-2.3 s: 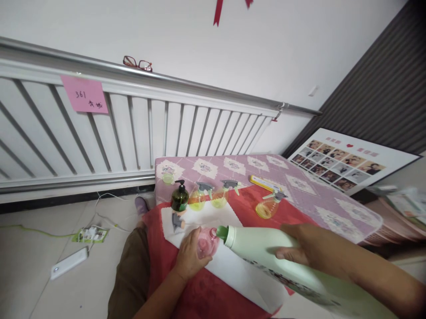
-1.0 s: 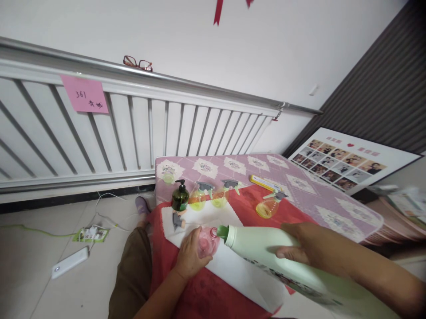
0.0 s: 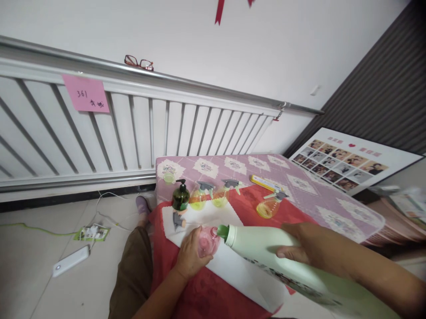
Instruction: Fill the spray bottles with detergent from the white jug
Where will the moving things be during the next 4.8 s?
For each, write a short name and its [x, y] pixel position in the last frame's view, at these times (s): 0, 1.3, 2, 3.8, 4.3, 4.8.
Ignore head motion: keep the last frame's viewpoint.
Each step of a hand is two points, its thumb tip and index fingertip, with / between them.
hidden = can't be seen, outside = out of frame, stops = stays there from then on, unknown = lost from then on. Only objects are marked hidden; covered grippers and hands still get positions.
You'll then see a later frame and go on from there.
right hand: [276, 248]/[283, 245] [276, 248]/[284, 247] [276, 248]/[284, 245] [278, 243]/[285, 242] [279, 247]/[289, 246] [297, 247]/[288, 237]

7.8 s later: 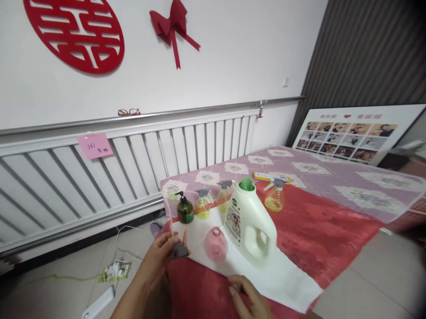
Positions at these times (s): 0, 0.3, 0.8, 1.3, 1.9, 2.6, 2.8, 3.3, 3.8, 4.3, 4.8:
grey and peach spray head: [180, 248] [204, 263] [237, 269] [260, 284] [263, 213] [222, 216] [221, 218] [217, 217] [217, 220] [218, 223] [221, 223]
left hand: [177, 236]/[180, 235] [190, 251]/[194, 248] [221, 268]/[221, 261] [235, 274]/[245, 265] [216, 260]/[202, 236] [223, 262]/[205, 234] stops

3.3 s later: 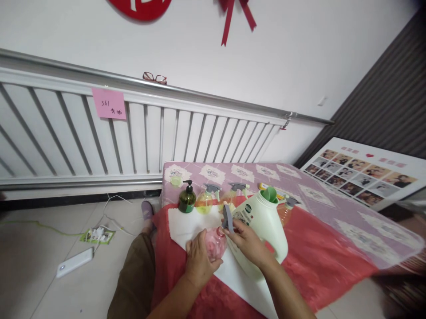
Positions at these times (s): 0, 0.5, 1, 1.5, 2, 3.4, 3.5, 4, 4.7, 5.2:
grey and peach spray head: [228, 218] [226, 221] [226, 224] [227, 225] [225, 225] [226, 229] [226, 228] [227, 226] [229, 229] [231, 228]

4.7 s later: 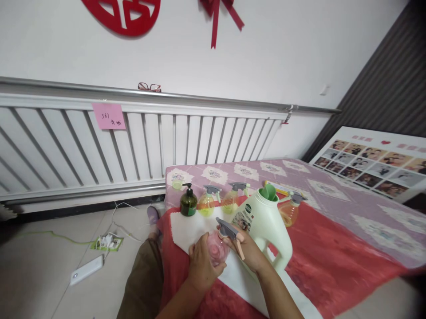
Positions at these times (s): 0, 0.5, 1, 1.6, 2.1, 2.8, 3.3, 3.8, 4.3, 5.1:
pink spray bottle: [218, 247] [218, 247] [218, 248] [218, 248] [219, 252] [223, 257] [224, 256] [223, 255] stops
grey and peach spray head: [228, 230] [230, 229] [229, 233] [227, 233] [224, 231] [221, 231] stops
left hand: [219, 264]/[208, 234] [219, 264]/[208, 234] [220, 263]/[209, 234] [220, 265]/[209, 234] [216, 242]/[220, 230] [218, 239]/[224, 234] [218, 239]/[225, 232] [218, 238]/[218, 233] [220, 239]/[218, 232] [221, 242]/[218, 232]
right hand: [222, 238]/[216, 226] [222, 238]/[217, 223] [221, 240]/[217, 225] [219, 238]/[217, 225] [219, 238]/[219, 232] [223, 238]/[223, 233] [228, 237]/[222, 222] [226, 239]/[220, 233] stops

